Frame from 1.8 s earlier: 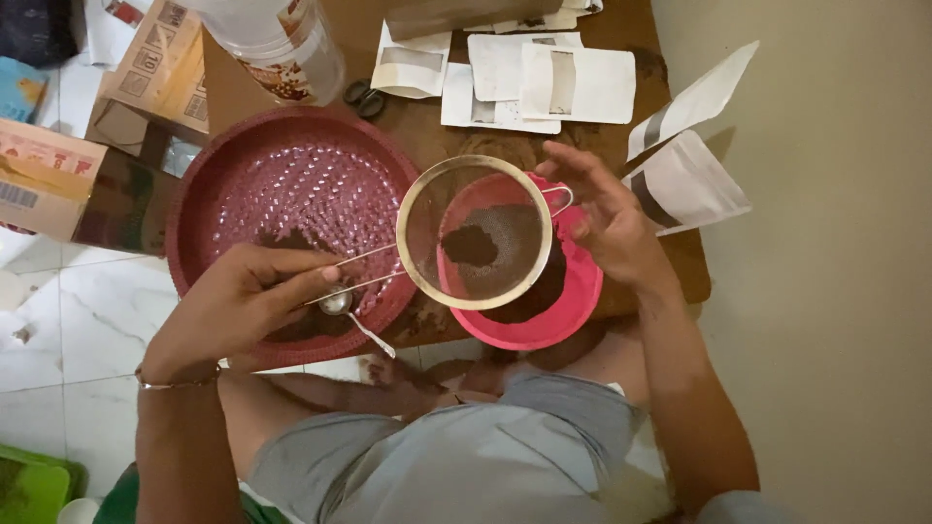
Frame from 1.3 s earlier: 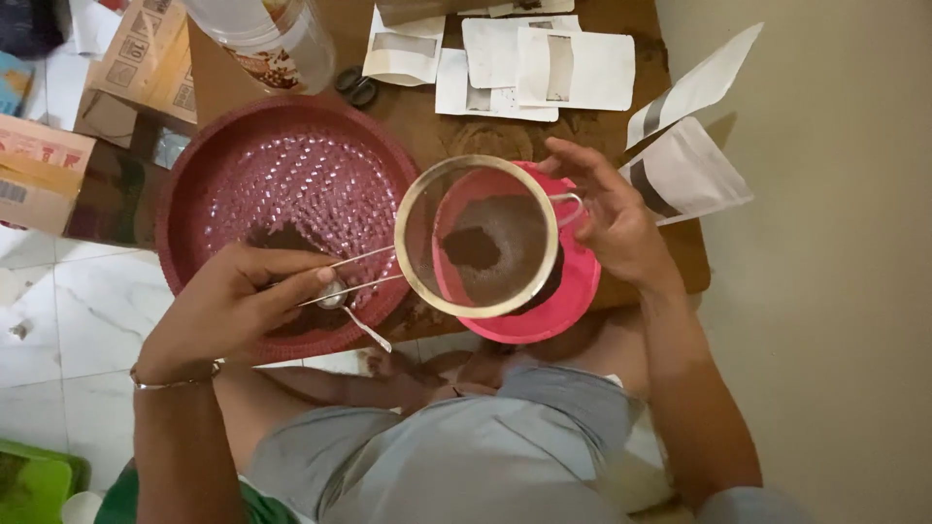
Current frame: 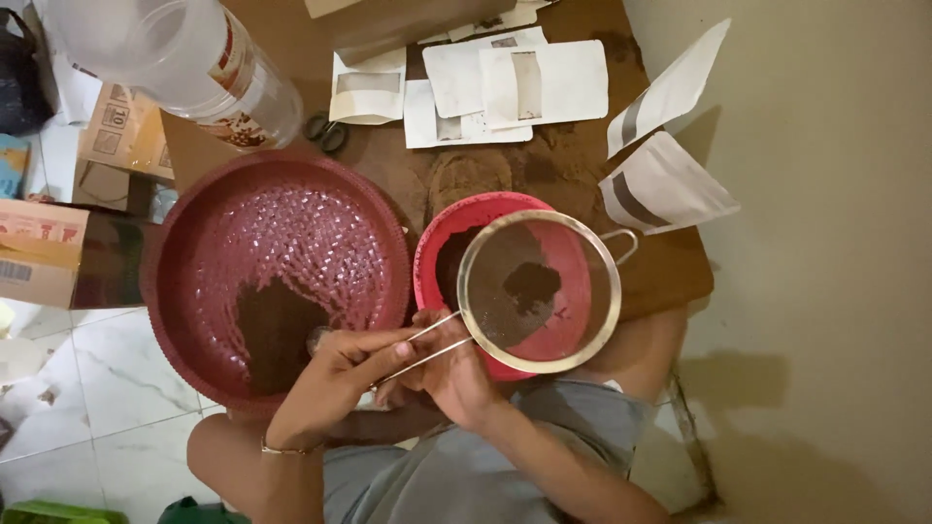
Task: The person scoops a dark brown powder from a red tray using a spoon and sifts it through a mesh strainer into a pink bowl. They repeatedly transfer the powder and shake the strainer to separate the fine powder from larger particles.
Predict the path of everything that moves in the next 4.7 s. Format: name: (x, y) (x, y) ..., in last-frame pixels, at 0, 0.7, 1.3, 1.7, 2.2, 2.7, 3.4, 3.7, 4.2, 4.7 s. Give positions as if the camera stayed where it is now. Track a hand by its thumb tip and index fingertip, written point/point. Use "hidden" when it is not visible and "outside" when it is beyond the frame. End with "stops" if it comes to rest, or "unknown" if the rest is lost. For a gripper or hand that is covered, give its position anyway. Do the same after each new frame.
metal mesh strainer: (539, 291) (552, 300) (523, 305) (504, 289) (510, 289) (513, 279) (529, 254) (544, 268) (534, 254) (548, 276)
left hand: (405, 350)/(432, 348) (414, 354)/(443, 339) (387, 358)/(414, 340) (373, 340)/(401, 332) (370, 344)/(390, 357) (368, 335)/(396, 318) (388, 315)/(417, 301) (404, 317)/(428, 308) (406, 306)/(429, 301) (415, 316)/(440, 307)
right hand: (449, 319)/(420, 319) (399, 370)/(406, 318) (425, 370)/(433, 317) (597, 269)/(595, 226) (585, 267)/(589, 213) (604, 261)/(600, 211) (623, 251)/(622, 213) (632, 241)/(625, 197) (629, 244)/(619, 202) (635, 245)/(622, 213)

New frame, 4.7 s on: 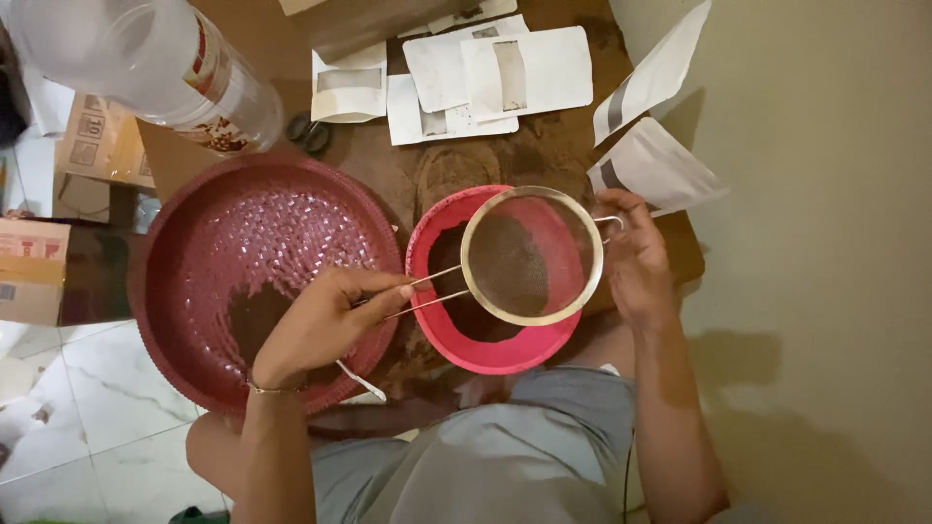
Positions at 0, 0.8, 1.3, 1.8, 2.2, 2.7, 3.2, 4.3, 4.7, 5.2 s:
metal mesh strainer: (532, 255) (192, 357) (213, 376) (220, 368) (234, 358) (213, 371) (210, 377) (206, 379) (211, 376) (234, 357)
metal spoon: (352, 374) (334, 394) (330, 361) (306, 391) (200, 412) (287, 344) (268, 370) (282, 370) (275, 383) (242, 360)
left hand: (402, 301)/(426, 292) (207, 480)/(232, 461) (217, 490)/(234, 459) (223, 479)/(238, 449) (232, 471)/(246, 441) (216, 482)/(233, 451) (213, 486)/(227, 455) (211, 489)/(226, 459) (213, 485)/(227, 454) (230, 469)/(244, 439)
right hand: (616, 221)/(603, 191) (384, 407)/(393, 408) (395, 368)/(400, 365) (381, 378)/(375, 377) (323, 405)/(290, 375) (361, 348)/(349, 320) (355, 366)/(345, 345) (366, 371)/(353, 350) (371, 371)/(358, 353) (342, 366)/(327, 339)

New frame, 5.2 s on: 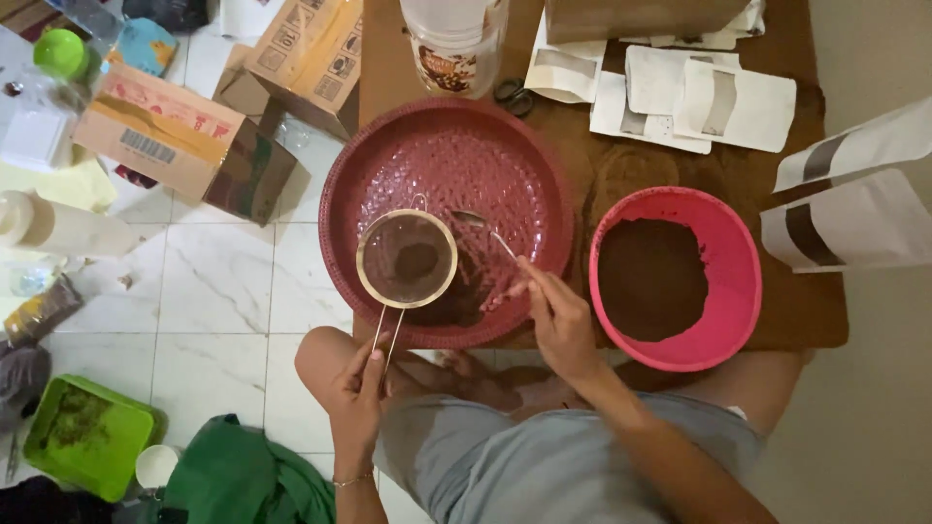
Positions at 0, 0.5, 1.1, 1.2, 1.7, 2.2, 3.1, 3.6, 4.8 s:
metal spoon: (498, 240) (512, 303) (507, 282) (478, 271) (503, 240) (508, 297) (502, 245) (517, 292) (508, 300)
right hand: (530, 289)/(520, 261) (547, 339)/(533, 317) (548, 320)/(532, 292) (518, 320)/(503, 291) (532, 270)/(523, 248) (543, 343)/(525, 309) (524, 288)/(519, 257) (551, 342)/(536, 307) (536, 346)/(527, 313)

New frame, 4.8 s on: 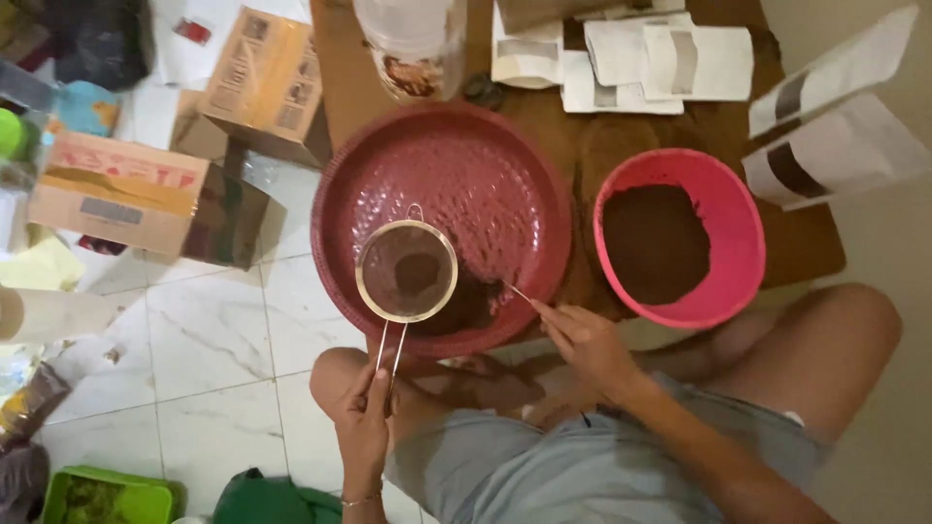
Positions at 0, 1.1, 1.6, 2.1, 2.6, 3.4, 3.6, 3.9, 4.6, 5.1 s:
metal mesh strainer: (406, 271) (399, 275) (453, 260) (467, 231) (459, 236) (450, 236) (471, 221) (632, 231) (710, 206) (720, 178)
metal spoon: (514, 290) (516, 311) (526, 298) stops
left hand: (384, 374)/(393, 353) (380, 385)/(389, 359) (433, 379)/(442, 350) (473, 348)/(476, 321) (485, 353)/(475, 328) (468, 353)/(462, 326) (485, 350)/(472, 320) (588, 346)/(572, 304) (619, 265)/(627, 256) (623, 238)/(638, 238)
right hand: (548, 330)/(534, 299) (546, 344)/(534, 322) (549, 378)/(560, 341) (485, 381)/(490, 387) (485, 380)/(479, 389) (549, 432)/(543, 457) (685, 350)/(652, 338) (767, 198)/(754, 162) (762, 172)/(731, 148) (789, 149)/(752, 134)

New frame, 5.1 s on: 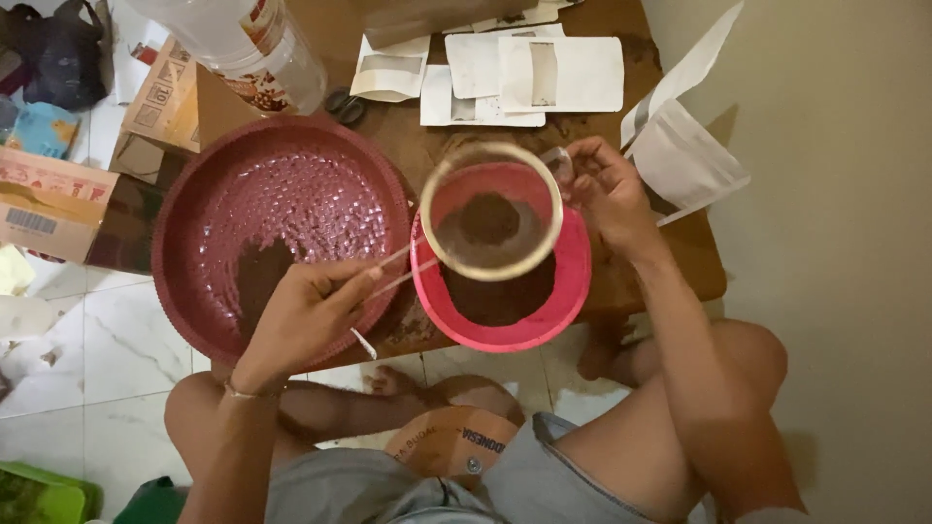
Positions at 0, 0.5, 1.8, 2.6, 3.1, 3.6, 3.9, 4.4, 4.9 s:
metal mesh strainer: (491, 211) (512, 196) (525, 185) (514, 203) (486, 230) (460, 240) (491, 276) (468, 256) (480, 260)
left hand: (374, 279)/(398, 277) (402, 261)/(420, 258) (409, 245)/(430, 244) (397, 264)/(422, 258) (377, 296)/(398, 295) (367, 316)/(387, 319) (381, 339)/(402, 329) (356, 324)/(377, 320) (367, 316)/(388, 315)
right hand: (578, 177)/(566, 157) (596, 165)/(590, 151) (622, 142)/(601, 137) (589, 154)/(587, 141) (543, 200)/(540, 159) (589, 156)/(533, 124) (535, 209)/(529, 149) (544, 221)/(538, 154) (548, 214)/(537, 173)

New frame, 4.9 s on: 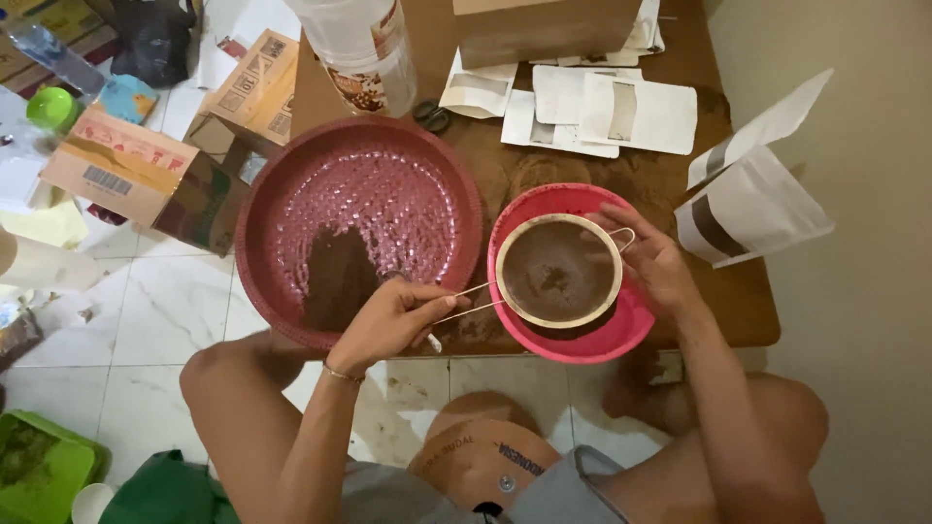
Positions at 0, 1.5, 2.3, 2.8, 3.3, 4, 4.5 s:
metal mesh strainer: (559, 271) (541, 256) (343, 183) (316, 176) (305, 178) (329, 207) (298, 196)
metal spoon: (430, 338) (430, 338) (430, 338) (400, 314) (380, 320) (348, 226) (398, 248)
left hand: (449, 308)/(466, 311) (436, 295)/(452, 296) (283, 259)/(299, 271) (254, 250)/(267, 274) (250, 253)/(256, 285) (270, 265)/(274, 284) (254, 263)/(261, 292)
right hand: (618, 241)/(606, 204) (619, 248)/(594, 212) (478, 375)/(479, 348) (426, 342)/(435, 325) (419, 344)/(413, 333) (414, 255)/(402, 241) (448, 272)/(433, 256)

